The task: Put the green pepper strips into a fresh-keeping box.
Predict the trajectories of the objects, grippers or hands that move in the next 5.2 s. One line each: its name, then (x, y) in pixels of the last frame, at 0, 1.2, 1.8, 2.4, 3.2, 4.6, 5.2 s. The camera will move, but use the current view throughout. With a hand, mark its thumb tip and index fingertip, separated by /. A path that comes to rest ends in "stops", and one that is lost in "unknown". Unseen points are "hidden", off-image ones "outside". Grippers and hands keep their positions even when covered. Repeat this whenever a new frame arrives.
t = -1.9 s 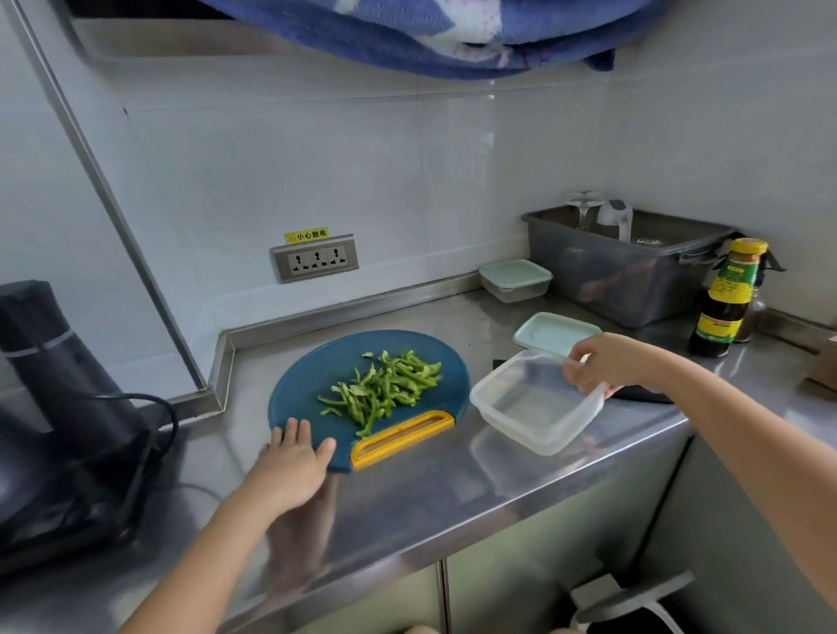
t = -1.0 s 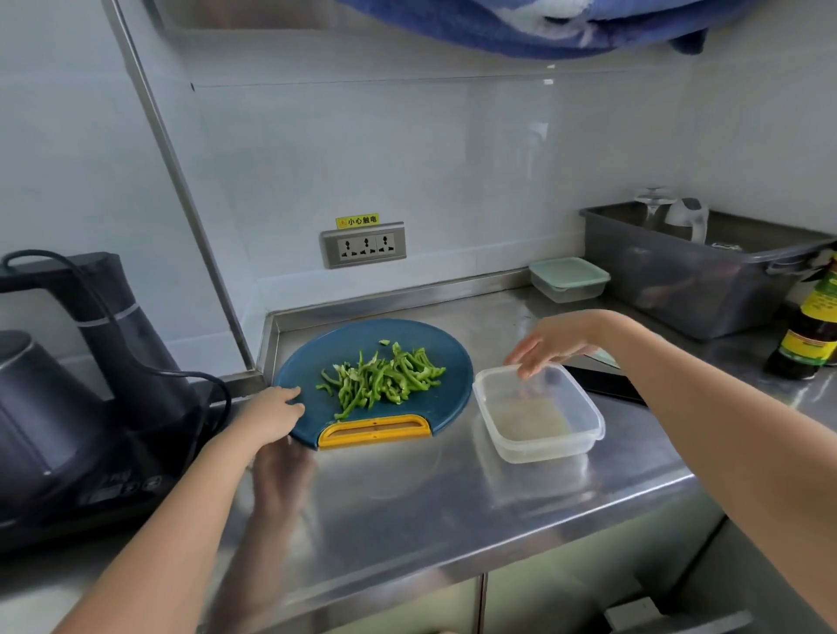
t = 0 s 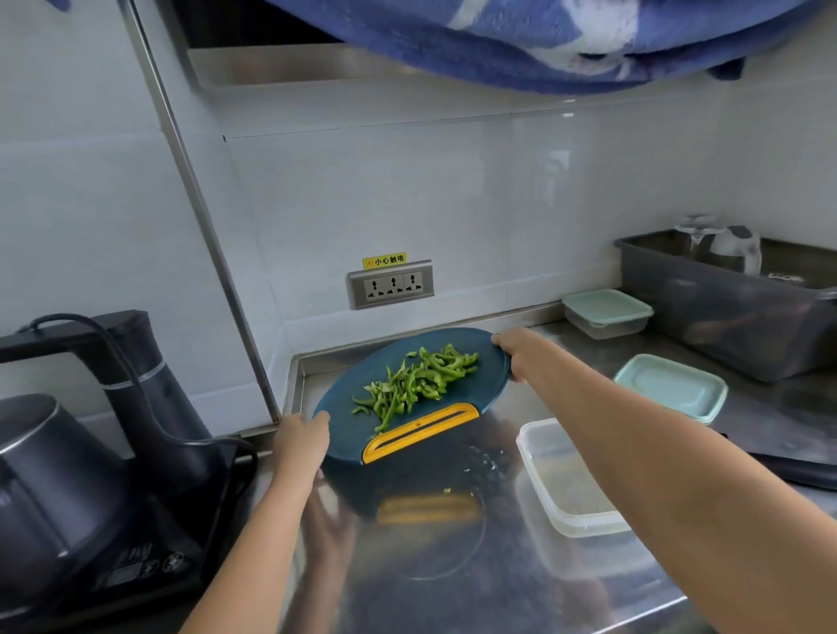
blue cutting board with yellow handle: (412, 392) (519, 416) (499, 411) (525, 413) (481, 446) (445, 452) (438, 445)
black kitchen knife: (782, 469) outside hidden outside outside outside outside
pile of green pepper strips: (416, 380) (529, 401) (513, 399) (551, 399) (552, 437) (589, 452) (593, 448)
left hand: (319, 418)/(318, 433) (382, 416)/(412, 421) (384, 408)/(416, 390) (408, 412)/(440, 396) (363, 442)/(396, 420) (327, 445)/(365, 429) (322, 436)/(358, 418)
right hand: (489, 350)/(484, 354) (808, 503)/(797, 462) (798, 412)/(830, 409) (564, 502)/(591, 520) (583, 532)/(606, 551) (631, 548)/(655, 581) (631, 542)/(654, 578)

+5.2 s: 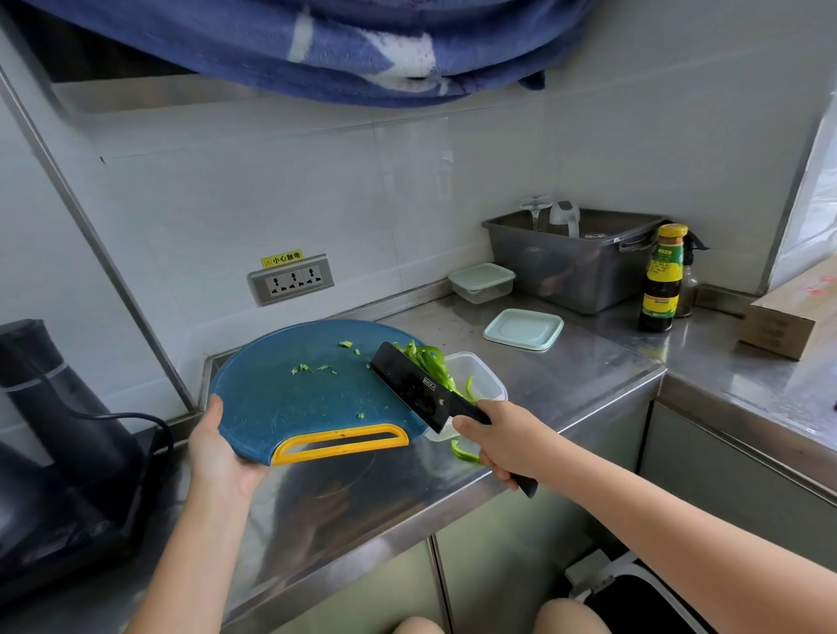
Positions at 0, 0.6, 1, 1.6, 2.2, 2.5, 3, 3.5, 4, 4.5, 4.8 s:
blue cutting board with yellow handle: (327, 390) (323, 386) (317, 387) (326, 379) (304, 389) (306, 391) (305, 391) (288, 383) (304, 375) (271, 376) (285, 376)
black kitchen knife: (432, 397) (438, 398) (443, 402) (473, 397) (477, 384) (500, 337) (495, 357) (498, 343) (510, 347) (482, 372) (491, 350)
pile of green pepper strips: (434, 365) (445, 375) (449, 383) (456, 406) (444, 395) stops
left hand: (225, 395)/(255, 377) (221, 392)/(252, 373) (210, 389)/(239, 373) (226, 378)/(254, 363) (194, 389)/(222, 372) (193, 393)/(223, 374) (198, 397)/(226, 375) (178, 398)/(205, 375) (194, 380)/(220, 362) (165, 394)/(193, 372) (175, 391)/(206, 368)
right hand: (457, 419)/(471, 437) (460, 417)/(476, 440) (464, 423)/(479, 446) (492, 418)/(505, 442) (501, 403)/(520, 432) (523, 351)/(551, 368) (523, 365)/(545, 365) (536, 354)/(549, 341) (550, 346)/(544, 332) (527, 366)/(522, 360) (537, 355)/(537, 344)

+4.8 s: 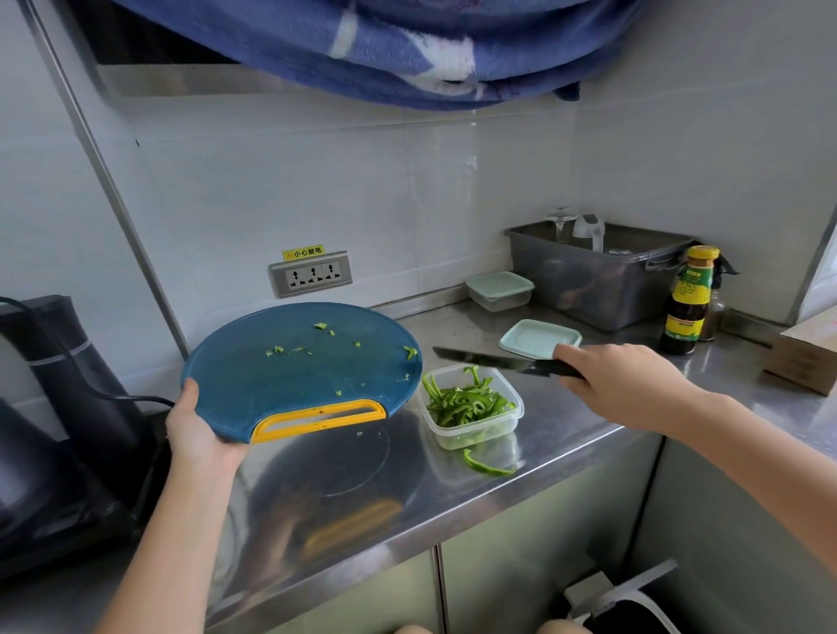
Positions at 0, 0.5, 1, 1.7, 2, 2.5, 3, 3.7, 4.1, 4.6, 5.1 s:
blue cutting board with yellow handle: (302, 371) (370, 341) (383, 344) (339, 376) (334, 394) (325, 403) (332, 381) (334, 362) (331, 349) (332, 342) (341, 339)
black kitchen knife: (513, 362) (420, 299) (350, 338) (404, 358) (419, 377) (459, 397) (462, 375) (450, 386) (480, 382) (490, 372) (446, 362)
left hand: (194, 379)/(225, 357) (283, 342)/(315, 321) (293, 356)/(321, 339) (242, 397)/(274, 366) (240, 415)/(269, 382) (230, 417)/(258, 389) (247, 390)/(271, 366) (258, 371)/(282, 347) (245, 355)/(270, 332) (238, 345)/(264, 322) (265, 338)/(292, 318)
right hand: (560, 370)/(561, 359) (438, 307)/(425, 270) (366, 346)/(360, 310) (413, 385)/(419, 329) (428, 406)/(431, 360) (461, 426)/(465, 384) (473, 391)/(469, 354) (461, 410)/(461, 359) (491, 405)/(490, 359) (501, 391)/(497, 348) (465, 385)/(458, 343)

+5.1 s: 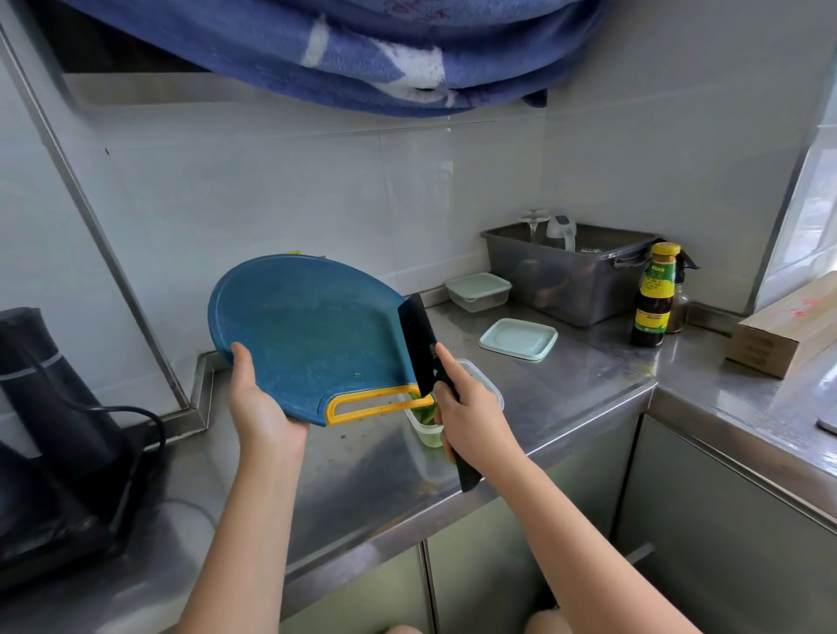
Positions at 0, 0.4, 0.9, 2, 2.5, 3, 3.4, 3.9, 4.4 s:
clear plastic food box: (438, 416) (438, 416) (438, 416) (438, 416) (438, 416) (438, 416) (438, 416) (451, 398) (452, 401)
mint green box lid: (518, 339) (518, 339) (518, 339) (518, 339) (518, 339) (518, 339) (518, 339) (509, 342) (464, 328)
blue cutting board with yellow handle: (320, 340) (316, 328) (310, 371) (302, 375) (300, 387) (305, 388) stops
black kitchen knife: (425, 359) (470, 370) (343, 341) (335, 356) (332, 371) stops
single curved green pepper strip: (456, 458) (456, 458) (456, 458) (454, 458) (454, 379) hidden hidden hidden hidden
left hand: (244, 342)/(271, 321) (226, 336)/(255, 314) (205, 374)/(227, 359) (231, 391)/(246, 392) (232, 404)/(244, 404) (255, 399)/(241, 406) (391, 390)/(377, 369) (452, 419)/(398, 366) (449, 431)/(402, 366)
right hand: (444, 381)/(437, 341) (481, 383)/(478, 343) (376, 354)/(367, 339) (470, 456)/(463, 452) (451, 386)/(450, 387) (516, 347)/(515, 354) (531, 367)/(530, 369) (524, 374)/(531, 372) (503, 363)/(499, 355)

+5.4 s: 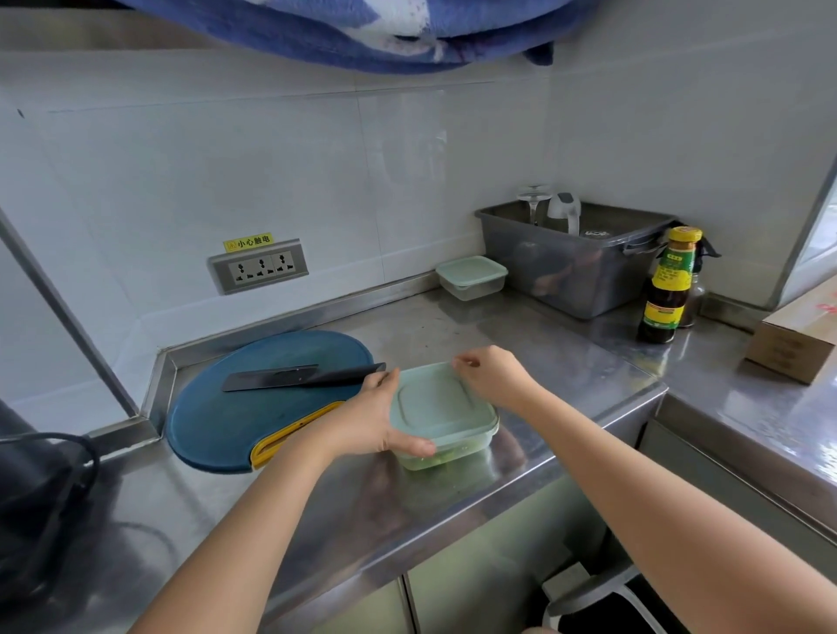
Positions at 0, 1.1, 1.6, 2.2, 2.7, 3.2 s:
clear plastic food box: (446, 438) (444, 449) (436, 452) (454, 416) (518, 335) (503, 313)
mint green box lid: (442, 404) (441, 395) (428, 397) (456, 371) (517, 304) (500, 282)
left hand: (439, 452)/(406, 367) (466, 447)/(417, 367) (468, 441)/(414, 366) (425, 353)/(415, 346) (436, 398)/(441, 374) (436, 379)/(440, 384)
right hand: (453, 361)/(452, 378) (452, 357)/(452, 376) (450, 383)/(448, 359) (428, 406)/(429, 398) (513, 354)/(493, 320) (491, 325)/(479, 297)

